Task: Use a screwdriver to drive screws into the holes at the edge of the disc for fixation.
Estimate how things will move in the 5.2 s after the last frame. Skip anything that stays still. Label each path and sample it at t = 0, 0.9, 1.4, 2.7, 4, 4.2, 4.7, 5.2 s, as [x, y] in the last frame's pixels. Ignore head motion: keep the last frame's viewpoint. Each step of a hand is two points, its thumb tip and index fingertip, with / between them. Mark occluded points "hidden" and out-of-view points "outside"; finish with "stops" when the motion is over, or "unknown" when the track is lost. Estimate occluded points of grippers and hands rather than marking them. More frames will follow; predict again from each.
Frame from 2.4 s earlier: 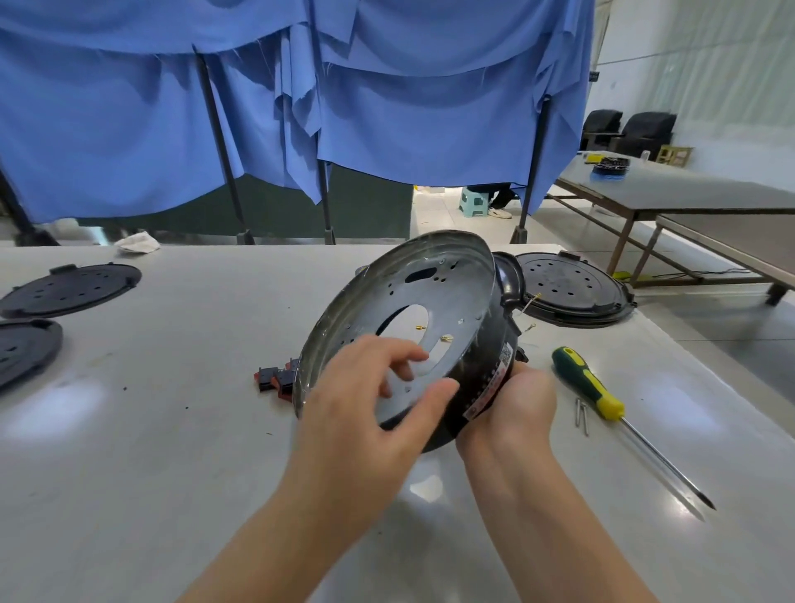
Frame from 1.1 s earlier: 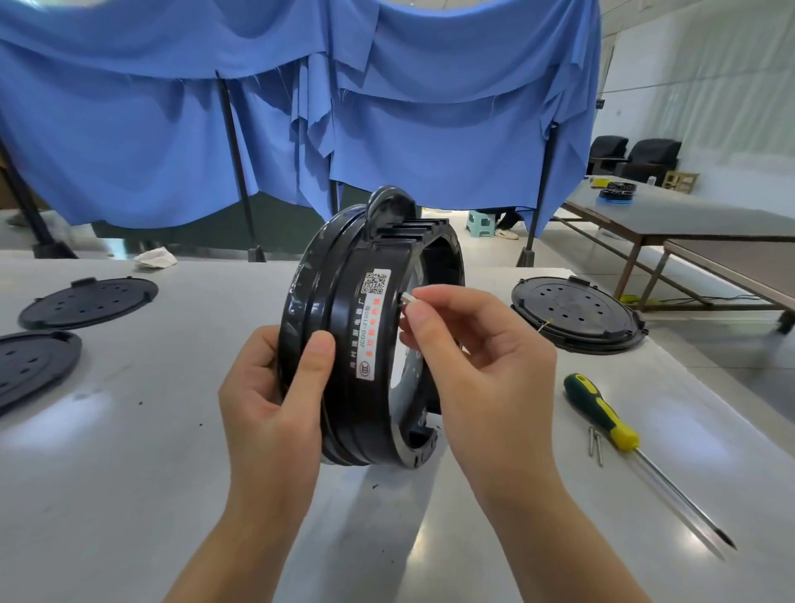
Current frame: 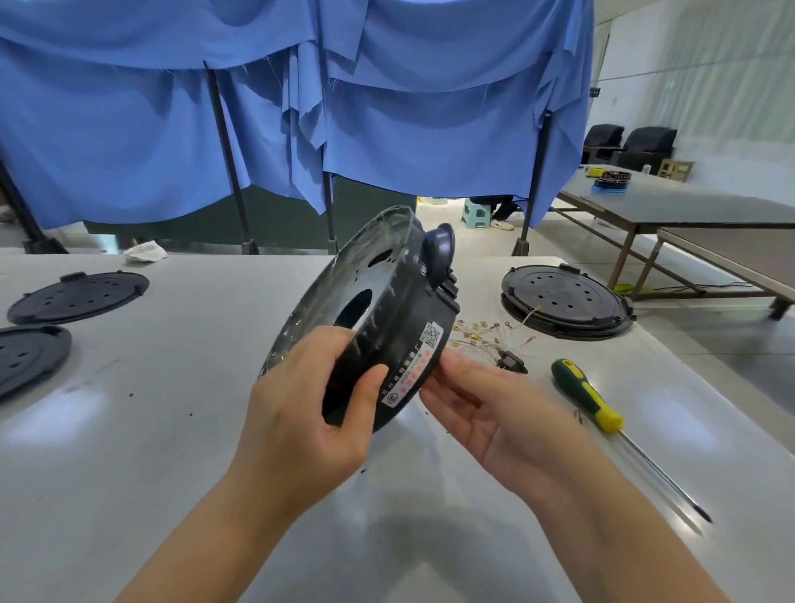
round black housing with metal disc: [366, 317] [404, 384] [417, 363] [388, 341] [399, 337] [391, 340] [377, 335] [381, 342]
long silver screw: [578, 416] [578, 416] [578, 416] [578, 416] hidden hidden [506, 425] [398, 444]
left hand: [373, 361]/[363, 348] [404, 459]/[411, 450] [361, 483]/[321, 427] [396, 458]/[427, 449] [405, 445]/[425, 436] [398, 448]/[420, 436] [387, 451]/[409, 429] [399, 460]/[416, 430]
right hand: [435, 359]/[418, 358] [455, 445]/[411, 489] [430, 466]/[395, 460] [400, 468]/[375, 451] [561, 411]/[547, 394] [515, 420]/[501, 402] [505, 405]/[503, 403] [407, 441]/[403, 434]

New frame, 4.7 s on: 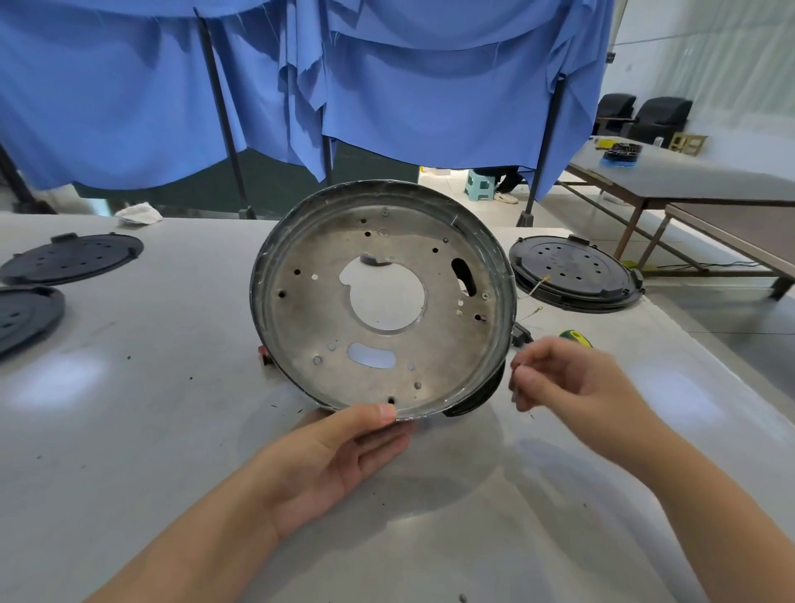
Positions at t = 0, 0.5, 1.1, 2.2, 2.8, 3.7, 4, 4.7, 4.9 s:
round black housing with metal disc: [384, 300] [388, 306] [391, 308] [395, 307] stops
long silver screw: [514, 393] [405, 409] [398, 405] hidden hidden hidden hidden hidden hidden
left hand: [394, 416]/[415, 396] [407, 426]/[422, 397] [405, 433]/[421, 404] [406, 433]/[425, 414] [409, 436]/[427, 420] [413, 441]/[430, 413] stops
right hand: [514, 374]/[512, 371] [415, 406]/[411, 399] [412, 396]/[408, 389] [401, 407]/[385, 417] [392, 404]/[393, 412] [392, 412]/[406, 402] [402, 405]/[386, 417] [415, 405]/[390, 412] [403, 401]/[395, 408]

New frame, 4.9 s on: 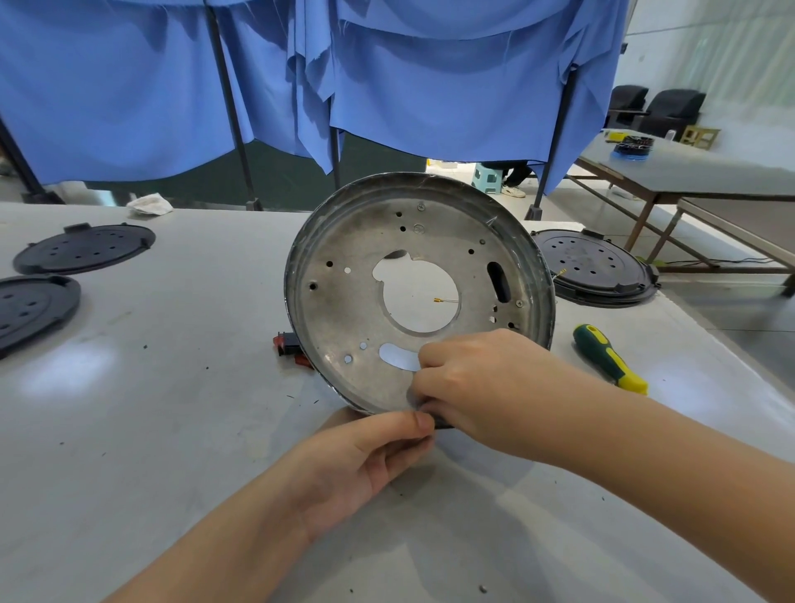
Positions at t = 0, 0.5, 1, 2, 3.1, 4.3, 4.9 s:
round black housing with metal disc: [420, 298] [423, 295] [419, 298] [454, 353] [452, 372] stops
green and yellow screwdriver: [635, 385] [635, 385] [635, 385] hidden hidden [624, 276] [462, 282]
left hand: [430, 428]/[446, 403] [437, 430]/[449, 395] [435, 431]/[449, 403] [428, 426]/[440, 446] [403, 404]/[363, 478] [440, 397]/[428, 388] [458, 381]/[467, 371]
right hand: [422, 393]/[414, 399] [427, 395]/[413, 400] [421, 393]/[411, 397] [542, 368]/[546, 330] [547, 370]/[557, 342] [599, 273]/[605, 266] [476, 218]/[440, 217]

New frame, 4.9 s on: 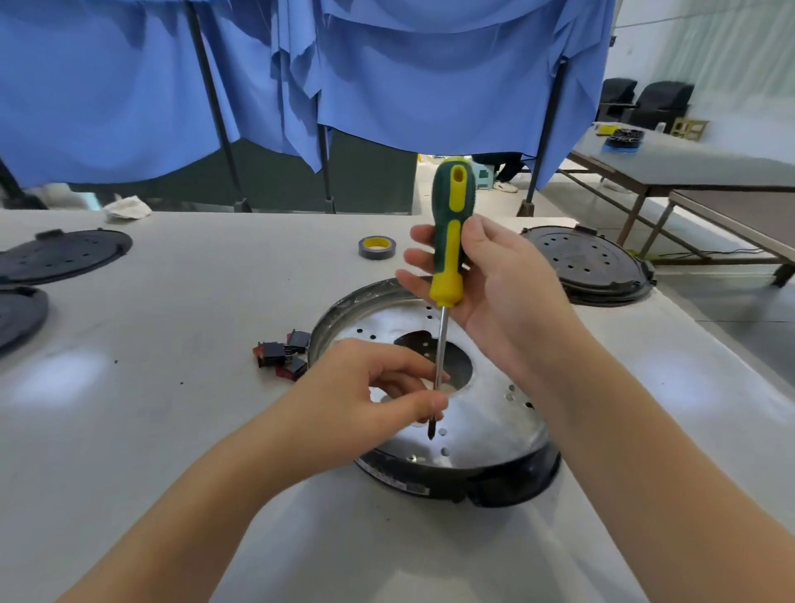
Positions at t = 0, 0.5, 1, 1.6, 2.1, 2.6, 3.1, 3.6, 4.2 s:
green and yellow screwdriver: [446, 292] [420, 310] [420, 318] [434, 328] [422, 329] [411, 324] [424, 327] [436, 326] [419, 327]
left hand: [445, 397]/[455, 385] [428, 387]/[431, 371] [430, 394]/[435, 379] [434, 407]/[438, 392] [443, 414]/[443, 383] [423, 391]/[441, 381] [431, 406]/[430, 396] [436, 400]/[447, 384] [424, 396]/[452, 382]
right hand: [462, 219]/[423, 218] [429, 244]/[394, 233] [436, 255]/[402, 233] [389, 292]/[428, 273] [413, 327]/[401, 286] [429, 306]/[384, 259] [393, 316]/[395, 264] [387, 320]/[426, 261] [426, 310]/[391, 259]

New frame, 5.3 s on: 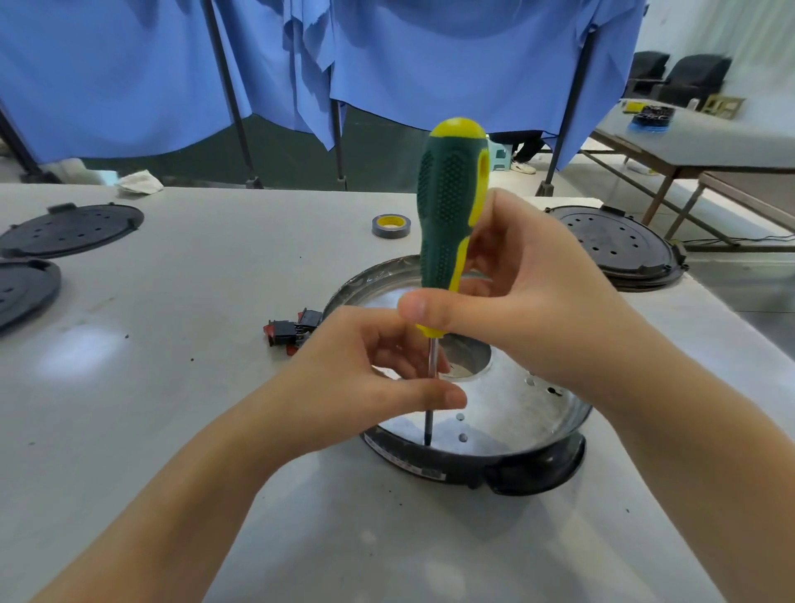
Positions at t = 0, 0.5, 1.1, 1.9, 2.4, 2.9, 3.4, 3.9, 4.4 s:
round black housing with metal disc: [456, 372] [456, 372] [456, 372] [456, 372] [456, 372] [456, 372] [456, 372] [456, 372] [467, 354]
green and yellow screwdriver: [437, 308] [449, 306] [447, 308] [448, 307] [443, 310] [435, 307] [438, 314] [572, 225] [639, 329]
left hand: [469, 404]/[454, 373] [444, 378]/[472, 367] [455, 391]/[463, 378] [458, 399]/[462, 377] [445, 379]/[472, 377] [452, 373]/[470, 366] [459, 397]/[464, 375] [428, 485]/[431, 390] [418, 439]/[382, 412]
right hand: [399, 313]/[437, 256] [461, 292]/[406, 237] [396, 289]/[415, 230] [391, 290]/[458, 249] [431, 297]/[436, 241] [438, 270]/[412, 228] [420, 307]/[431, 255] [546, 156]/[526, 174] [603, 294]/[613, 289]

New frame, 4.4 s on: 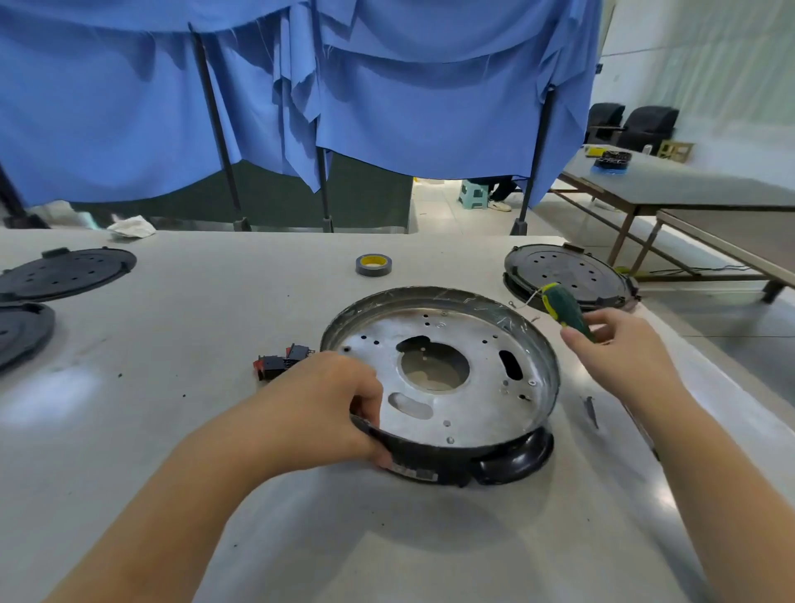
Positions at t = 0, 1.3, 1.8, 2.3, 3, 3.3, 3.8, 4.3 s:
round black housing with metal disc: [440, 380] [431, 366] [438, 366] [421, 370] [437, 370] [444, 333] [420, 295] [416, 292]
green and yellow screwdriver: [594, 354] [559, 338] stops
small silver nut: hidden hidden hidden hidden hidden [606, 286] [493, 313] [431, 296]
left hand: [398, 460]/[365, 436] [376, 435]/[350, 405] [403, 442]/[372, 416] [449, 471]/[425, 447] [401, 433]/[390, 424] [406, 366]/[401, 352] [358, 301]/[364, 312] [359, 305]/[364, 314]
right hand: [561, 324]/[570, 319] [547, 381]/[536, 387] [549, 367]/[543, 367] [475, 365]/[459, 366] [496, 342]/[494, 329] [612, 279]/[620, 268] [495, 318]/[498, 309] [434, 309]/[439, 304]

